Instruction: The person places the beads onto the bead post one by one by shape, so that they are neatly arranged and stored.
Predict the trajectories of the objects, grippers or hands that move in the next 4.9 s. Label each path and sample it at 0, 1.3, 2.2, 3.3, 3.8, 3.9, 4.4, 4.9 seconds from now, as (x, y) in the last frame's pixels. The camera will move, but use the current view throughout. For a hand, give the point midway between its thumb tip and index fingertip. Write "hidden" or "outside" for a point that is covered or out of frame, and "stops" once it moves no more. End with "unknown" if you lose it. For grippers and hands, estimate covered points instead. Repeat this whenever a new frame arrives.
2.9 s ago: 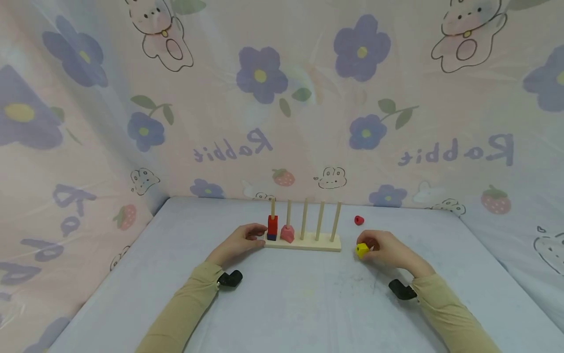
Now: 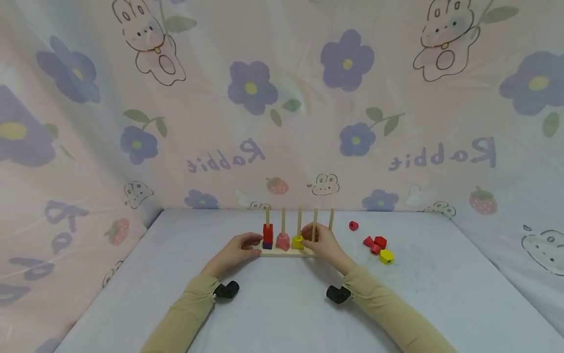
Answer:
yellow wooden bead: (386, 256) (386, 256) (387, 256) (363, 220) (330, 200) (322, 201) (303, 204) (300, 201)
right hand: (305, 239) (388, 246) (390, 259) (364, 223) (331, 202) (325, 201) (307, 203) (302, 201)

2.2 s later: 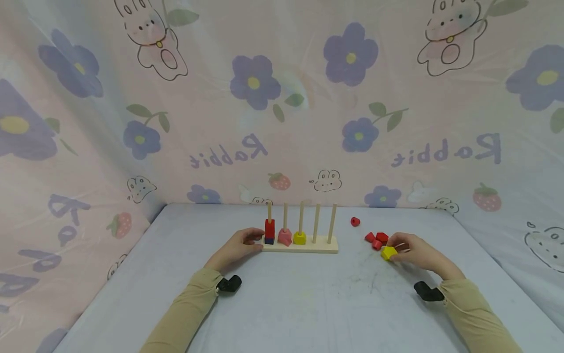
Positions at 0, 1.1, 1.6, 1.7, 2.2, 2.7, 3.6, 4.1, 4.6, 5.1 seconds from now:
yellow wooden bead: (389, 253) (365, 217) (332, 197) (324, 198) (306, 200) (302, 197) (301, 228) stops
right hand: (392, 256) (367, 220) (333, 198) (327, 197) (309, 199) (304, 197) (306, 226) (316, 230) (353, 230) (377, 238)

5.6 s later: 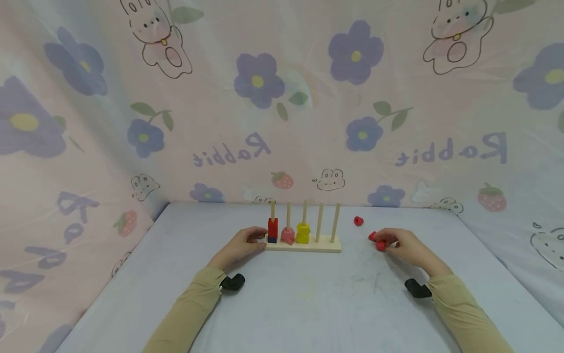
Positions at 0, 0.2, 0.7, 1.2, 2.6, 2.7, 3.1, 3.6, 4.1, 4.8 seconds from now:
small red cone bead: (381, 245) (381, 246) (382, 246) (380, 242) (323, 200) (323, 200) (321, 213) (319, 238) stops
right hand: (385, 246) (383, 246) (385, 250) (381, 244) (326, 202) (325, 201) (323, 215) (321, 238) (337, 234) (379, 234)

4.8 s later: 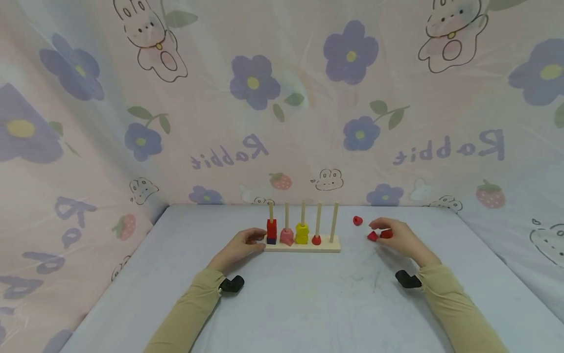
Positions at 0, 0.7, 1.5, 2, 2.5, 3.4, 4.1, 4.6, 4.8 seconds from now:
small red cone bead: (373, 236) (367, 237) (361, 246) (362, 246) (363, 236) (330, 196) (319, 203) (319, 205) (318, 210)
right hand: (378, 234) (369, 239) (362, 250) (363, 249) (364, 238) (333, 198) (321, 203) (321, 206) (320, 209)

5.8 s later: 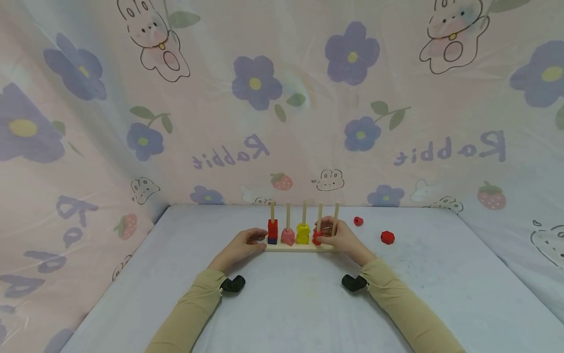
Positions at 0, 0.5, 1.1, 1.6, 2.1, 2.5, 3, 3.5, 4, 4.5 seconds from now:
small red cone bead: (359, 221) (359, 221) (359, 221) (358, 221) (357, 231) (360, 233) (359, 234) (355, 239) (353, 245) (352, 245)
right hand: (319, 233) (332, 230) (359, 220) (361, 220) (360, 226) (363, 227) (364, 232) (362, 238) (355, 244) (353, 247)

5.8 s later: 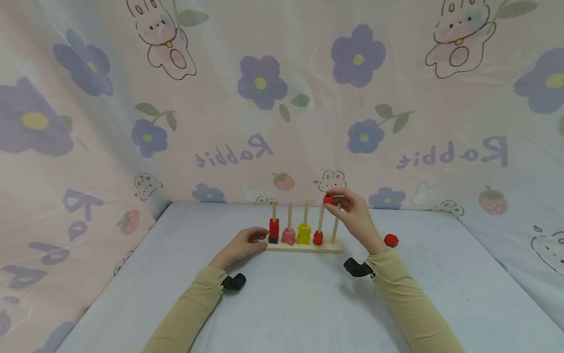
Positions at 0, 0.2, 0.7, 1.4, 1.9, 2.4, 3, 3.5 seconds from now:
small red cone bead: (329, 200) (327, 201) (322, 213) (319, 229) stops
right hand: (330, 200) (328, 202) (324, 213) (322, 229) (352, 223) (390, 226) (396, 240) (392, 245)

